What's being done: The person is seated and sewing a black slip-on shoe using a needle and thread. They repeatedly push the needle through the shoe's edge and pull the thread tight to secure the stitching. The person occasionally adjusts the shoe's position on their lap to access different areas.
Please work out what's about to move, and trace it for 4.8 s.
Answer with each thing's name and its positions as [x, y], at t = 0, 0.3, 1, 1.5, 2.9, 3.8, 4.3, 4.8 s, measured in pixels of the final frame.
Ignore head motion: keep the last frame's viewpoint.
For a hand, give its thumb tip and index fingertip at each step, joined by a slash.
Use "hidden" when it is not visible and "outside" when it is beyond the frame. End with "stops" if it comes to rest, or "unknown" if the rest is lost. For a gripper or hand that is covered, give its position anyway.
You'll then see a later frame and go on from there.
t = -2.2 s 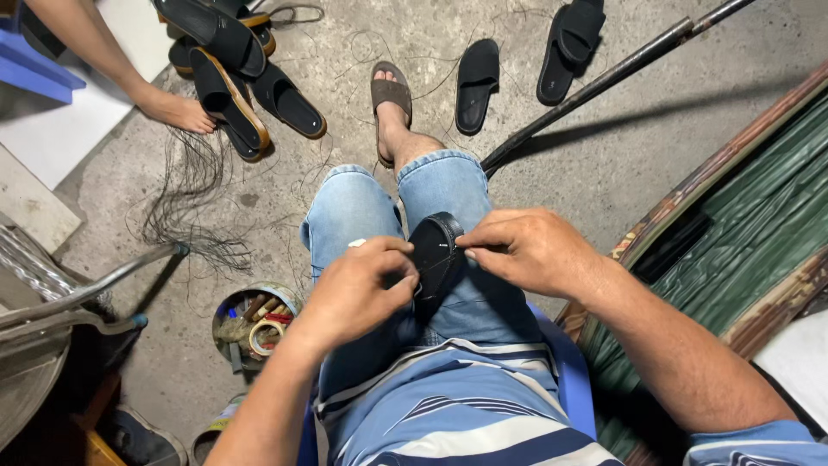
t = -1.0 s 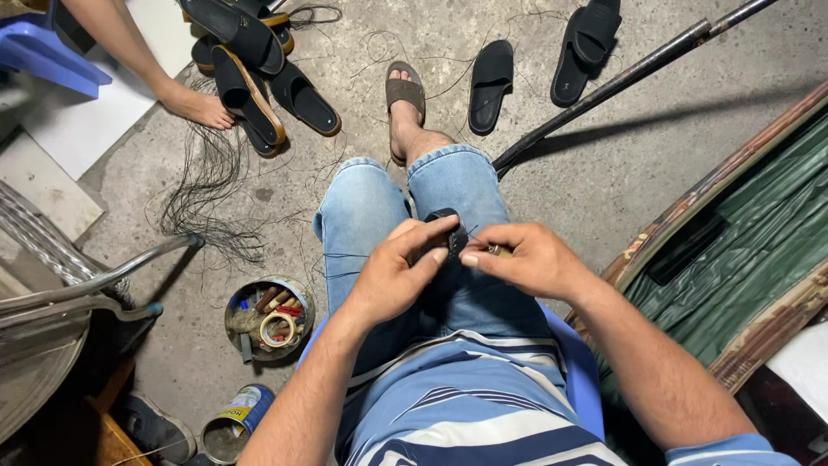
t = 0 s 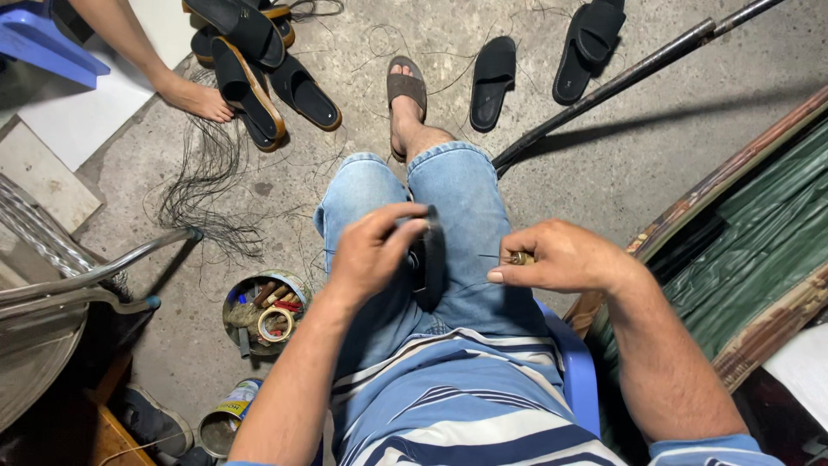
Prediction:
black slide sandal with black sole: [427, 259] [433, 256] [436, 235] [437, 228] [441, 252] [438, 260] [438, 260] [463, 265]
stitching awl needle: [516, 258] [506, 239] [478, 240] [487, 237] [508, 227] [745, 161] [501, 242] [517, 246]
black sewing thread: [420, 230] [364, 255] [341, 265] [343, 264] [471, 238] [565, 167] [464, 248] hidden
left hand: [423, 223]/[427, 212] [313, 231]/[314, 221] [444, 249]/[441, 242] [449, 246]/[449, 240] [432, 233]/[444, 216] [413, 267]/[413, 283] [410, 266]/[417, 248] [438, 274]/[462, 252]
right hand: [498, 277]/[514, 276] [481, 251]/[472, 244] [481, 240]/[459, 237] [468, 241]/[460, 234] [478, 246]/[471, 208] [804, 88]/[797, 87] [471, 248]/[462, 247] [488, 254]/[489, 255]

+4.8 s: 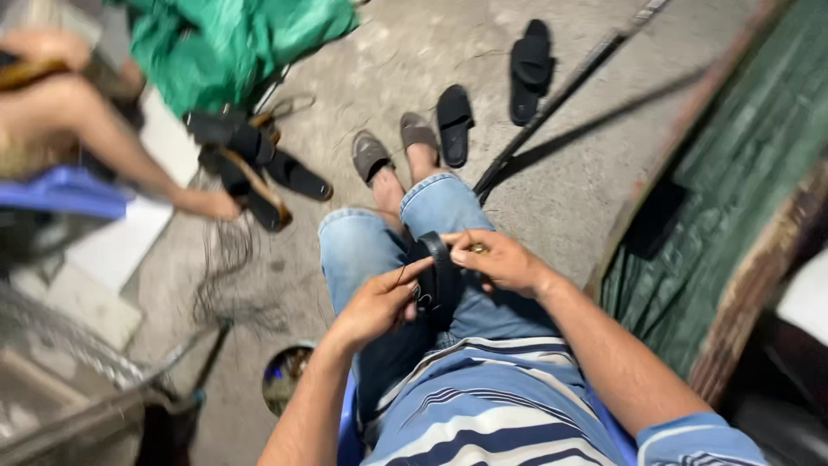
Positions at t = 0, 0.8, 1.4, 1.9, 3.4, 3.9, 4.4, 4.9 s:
black slide sandal with black sole: [433, 273] [419, 295] [413, 273] [417, 269] [408, 256] [414, 254] [415, 255] [424, 253]
stitching awl needle: [476, 247] [474, 302] [493, 257] [472, 269] [451, 267] [463, 265] [450, 262] [452, 267]
black sewing thread: hidden hidden [368, 280] [435, 277] [333, 305] [342, 308] [414, 272] [380, 282]
left hand: [412, 284]/[431, 261] [435, 323]/[419, 290] [264, 302]/[302, 347] [422, 312]/[410, 260] [418, 275]/[415, 272] [432, 272]/[432, 271] [403, 289]/[404, 285] [417, 267]/[413, 247]
right hand: [452, 258]/[454, 260] [448, 304]/[455, 310] [472, 263]/[461, 244] [448, 275]/[444, 275] [446, 270]/[428, 265] [457, 265]/[440, 260] [446, 267]/[439, 262] [447, 270]/[437, 262]

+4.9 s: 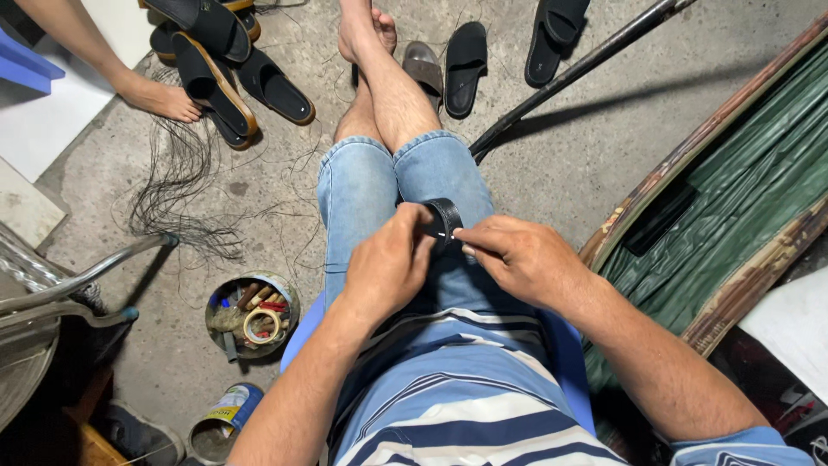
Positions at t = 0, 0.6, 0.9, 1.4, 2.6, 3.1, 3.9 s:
black slide sandal with black sole: [439, 225] [433, 230] [428, 229] [419, 228] [425, 228] [420, 235] [422, 223]
stitching awl needle: [470, 245] [496, 239] [502, 223] [445, 262] [491, 232] [477, 234] [463, 234]
black sewing thread: [388, 254] [340, 263] [450, 232] [411, 268] [401, 239] [359, 243] [343, 257]
left hand: [431, 240]/[427, 219] [429, 240]/[448, 221] [419, 263]/[417, 230] [409, 270]/[407, 230] [410, 255]/[431, 234] [262, 259]/[248, 275] [439, 243]/[437, 240]
right hand: [464, 248]/[453, 237] [475, 251]/[467, 232] [472, 230]/[469, 225] [423, 267]/[414, 255] [464, 237]/[462, 238] [475, 244]/[451, 225] [471, 246]/[456, 240]

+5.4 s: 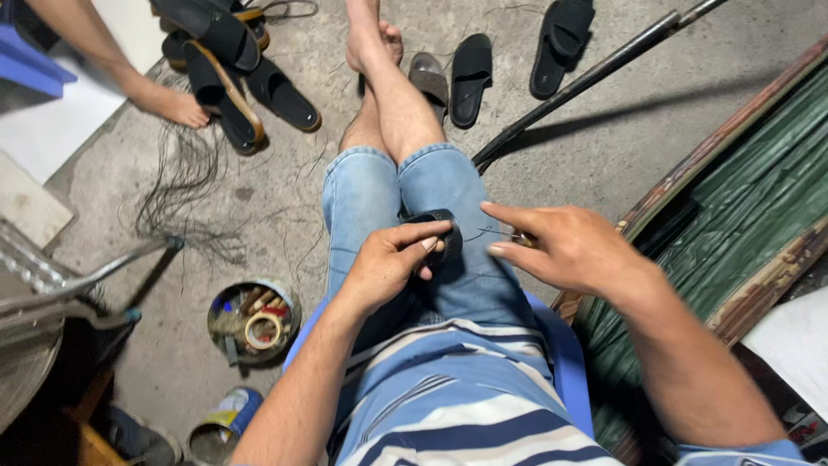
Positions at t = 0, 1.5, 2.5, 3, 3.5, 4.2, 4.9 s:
black slide sandal with black sole: [436, 238] [427, 235] [426, 240] [432, 239] [422, 212] [411, 218] [413, 212]
stitching awl needle: [519, 237] [474, 236] [486, 231] [491, 230] [479, 236] [475, 256] [466, 241]
black sewing thread: [476, 237] [428, 254] [419, 258] hidden hidden [352, 254] [339, 261]
left hand: [432, 244]/[445, 223] [424, 279]/[421, 245] [375, 338]/[391, 344] [425, 251]/[435, 233] [437, 259]/[428, 214] [266, 254]/[246, 244] [435, 247]/[427, 246]
right hand: [498, 249]/[484, 210] [448, 243]/[438, 241] [459, 238]/[453, 237] [465, 240]/[463, 239] [455, 238]/[457, 238] [467, 262]/[448, 245] [469, 249]/[445, 239]

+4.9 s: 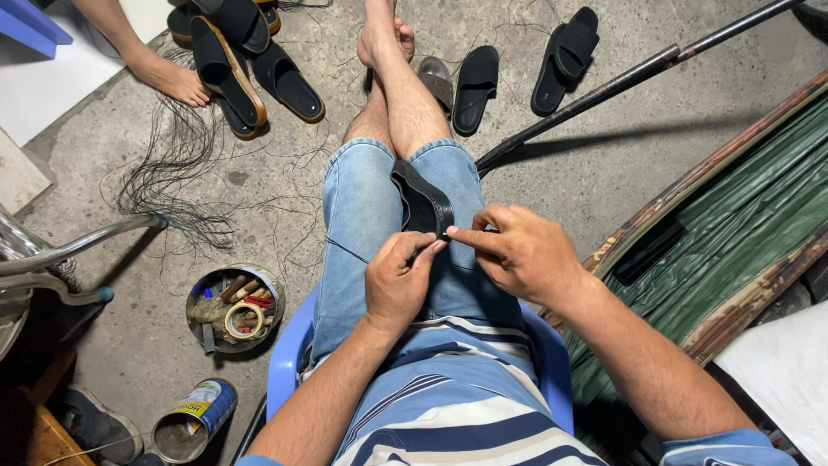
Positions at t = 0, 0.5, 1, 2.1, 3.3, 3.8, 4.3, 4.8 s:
stitching awl needle: [474, 239] [476, 233] [465, 225] [497, 225] [492, 241] [489, 242] [503, 225] [470, 238]
black sewing thread: [345, 250] [348, 248] [423, 227] [345, 239] [458, 233] [420, 237] [379, 242] [333, 247]
left hand: [441, 243]/[434, 242] [446, 234]/[441, 232] [415, 251]/[411, 253] [425, 235]/[427, 204] [407, 268]/[418, 261] [429, 250]/[437, 224] [411, 242]/[409, 217] [432, 258]/[426, 235]
right hand: [476, 248]/[453, 236] [470, 231]/[456, 223] [467, 234]/[455, 224] [467, 226]/[466, 224] [470, 246]/[474, 208] [464, 246]/[454, 238] [474, 235]/[456, 222] [463, 252]/[447, 234]

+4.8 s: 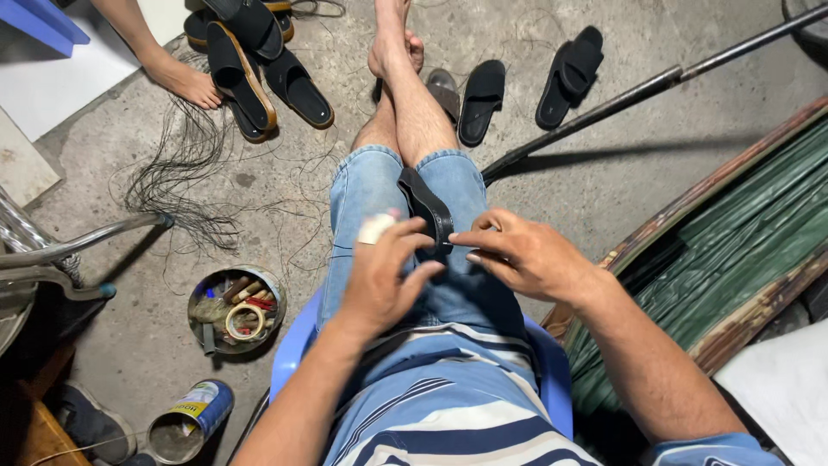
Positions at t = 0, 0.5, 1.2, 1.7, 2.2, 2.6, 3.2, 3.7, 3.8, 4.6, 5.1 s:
stitching awl needle: [476, 245] [477, 245] [482, 241] [478, 242] [534, 243] [490, 243] [499, 238] [484, 237] [462, 253] [498, 237] [741, 194]
black sewing thread: [343, 250] [350, 258] [353, 255] [350, 256] [487, 233] [350, 249] [355, 253] [350, 248] [419, 255] [457, 244] [550, 225]
left hand: [438, 263]/[433, 241] [444, 248]/[439, 247] [452, 243]/[451, 238] [446, 242]/[455, 231] [446, 236]/[463, 215] [432, 250]/[432, 216] [449, 264]/[436, 217] [420, 264]/[412, 222] [422, 261]/[413, 220] [408, 274]/[426, 283] [381, 242]/[406, 243]
right hand: [469, 258]/[454, 241] [474, 246]/[455, 240] [469, 242]/[467, 236] [469, 248]/[461, 235] [536, 257]/[506, 228] [469, 240]/[467, 235] [471, 237]/[474, 242] [464, 240]/[454, 245] [437, 255]/[427, 242] [474, 239]/[467, 238] [758, 169]/[761, 164]

